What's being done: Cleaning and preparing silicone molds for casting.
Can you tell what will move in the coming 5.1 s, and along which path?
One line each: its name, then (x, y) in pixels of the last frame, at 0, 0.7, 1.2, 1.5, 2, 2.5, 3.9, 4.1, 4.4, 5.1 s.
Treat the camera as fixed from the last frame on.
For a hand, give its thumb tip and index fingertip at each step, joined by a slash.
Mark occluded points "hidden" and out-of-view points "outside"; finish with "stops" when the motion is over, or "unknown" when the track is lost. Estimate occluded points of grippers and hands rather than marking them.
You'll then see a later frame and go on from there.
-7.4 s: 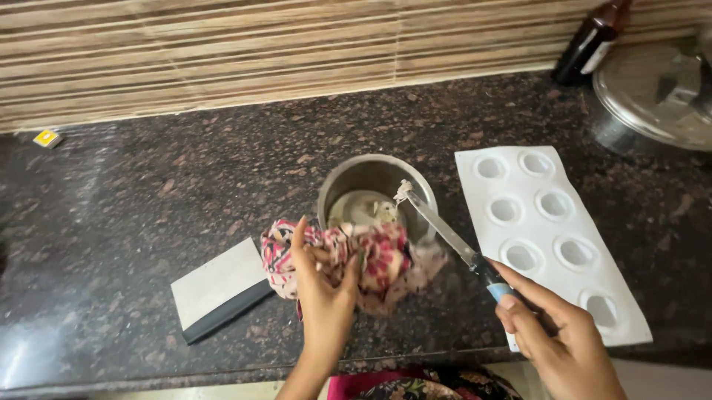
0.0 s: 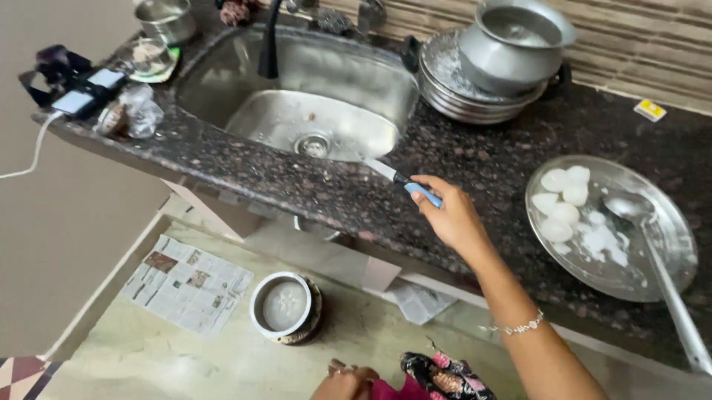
blue-handled knife: (403, 181) (663, 364) outside outside outside outside outside outside hidden outside
right hand: (417, 197)/(418, 181) outside outside outside outside outside unknown

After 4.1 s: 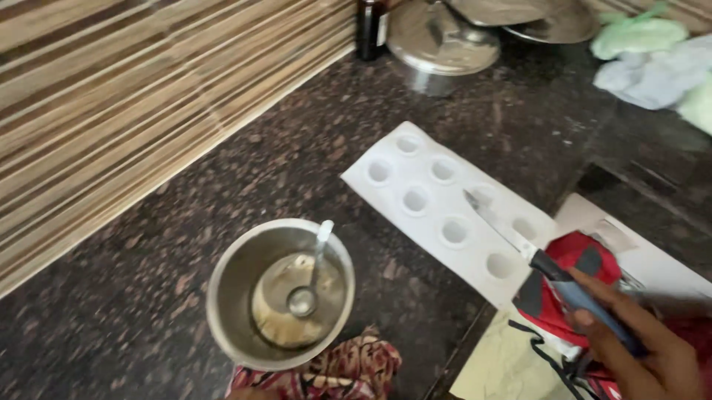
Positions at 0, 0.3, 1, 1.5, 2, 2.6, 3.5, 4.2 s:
steel pot: (281, 294) (281, 294) (281, 294) (281, 294) (281, 294) (325, 277) outside (383, 292)
blue-handled knife: (543, 263) (613, 243) (479, 198) (298, 202) stops
small steel ladle: (315, 270) (315, 270) (315, 270) (315, 270) (329, 270) (356, 252) (430, 247) (559, 209)
right hand: (577, 323)/(585, 285) (634, 300)/(638, 265) (553, 208)/(527, 188) (432, 293)/(397, 265) (348, 242)/(350, 238) (431, 242)/(435, 257) (508, 222)/(501, 238) (681, 218)/(656, 239)

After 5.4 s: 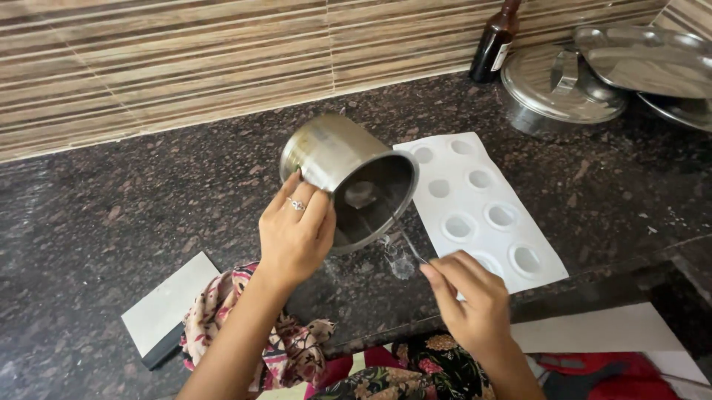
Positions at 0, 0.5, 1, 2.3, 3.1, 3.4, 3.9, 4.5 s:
steel pot: (349, 181) (345, 189) (327, 177) (295, 172) (294, 165) (286, 140) (248, 121) (234, 118)
small steel ladle: (405, 237) (375, 232) (378, 222) (369, 216) (380, 201) (384, 194) (362, 198) (317, 169)
left hand: (328, 201)/(326, 197) (318, 214)/(311, 224) (298, 207)/(293, 218) (297, 202)/(324, 166) (251, 177)/(242, 173) (234, 176)/(224, 184) (175, 181)/(167, 209) (143, 175)/(141, 182)
right hand: (431, 266)/(430, 263) (389, 256)/(390, 250) (406, 250)/(404, 240) (397, 257)/(395, 250) (410, 241)/(408, 230) (415, 241)/(417, 228) (399, 236)/(397, 223) (383, 235)/(379, 220)

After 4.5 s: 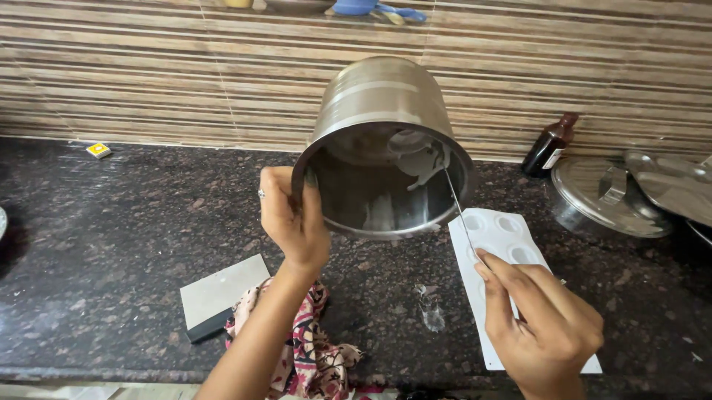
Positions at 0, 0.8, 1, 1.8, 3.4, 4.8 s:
steel pot: (384, 150) (372, 176) (371, 186) (393, 225) (245, 287) outside
small steel ladle: (454, 198) (411, 202) (404, 203) (364, 194) hidden hidden
left hand: (306, 174)/(303, 179) (312, 198)/(316, 206) (318, 206)/(322, 215) (343, 255)/(347, 261) (220, 345)/(217, 327) outside
right hand: (484, 264)/(488, 249) (462, 259)/(451, 244) (446, 258)/(437, 242) (410, 236)/(411, 236) unknown

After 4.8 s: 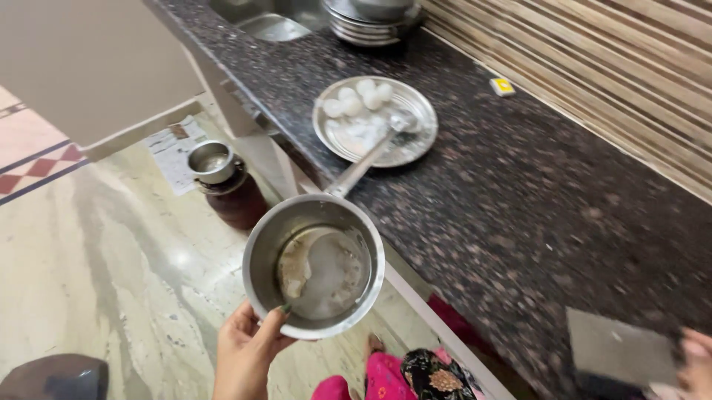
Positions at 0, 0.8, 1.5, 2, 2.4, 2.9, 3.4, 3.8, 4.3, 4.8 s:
steel pot: (314, 266) (213, 131) (243, 32) (240, 20) (246, 18) (262, 35) (268, 31) stops
long steel serving spoon: (365, 162) (365, 162) (365, 162) (365, 162) (365, 162) (365, 162) (385, 161) (424, 196) (402, 156) (402, 156)
first handful of white molded pieces: (370, 93) (374, 86) (275, 22) (242, 56) (249, 54) (274, 67) (279, 62) stops
second handful of white molded pieces: (343, 104) (343, 104) (331, 94) (322, 85) (340, 72) (261, 52) (270, 45) stops
small white scraps: (363, 133) (363, 133) (363, 133) (363, 133) (363, 133) (363, 133) (363, 133) (363, 133) (360, 123) (327, 116)
left hand: (278, 310)/(283, 299) (187, 186)/(187, 176) (234, 67)/(232, 72) (229, 54)/(240, 53) (237, 54)/(240, 60) (242, 68)/(247, 73) (271, 116)/(276, 129) (319, 122)/(326, 89) (317, 112)/(330, 88) (297, 82)/(317, 78)

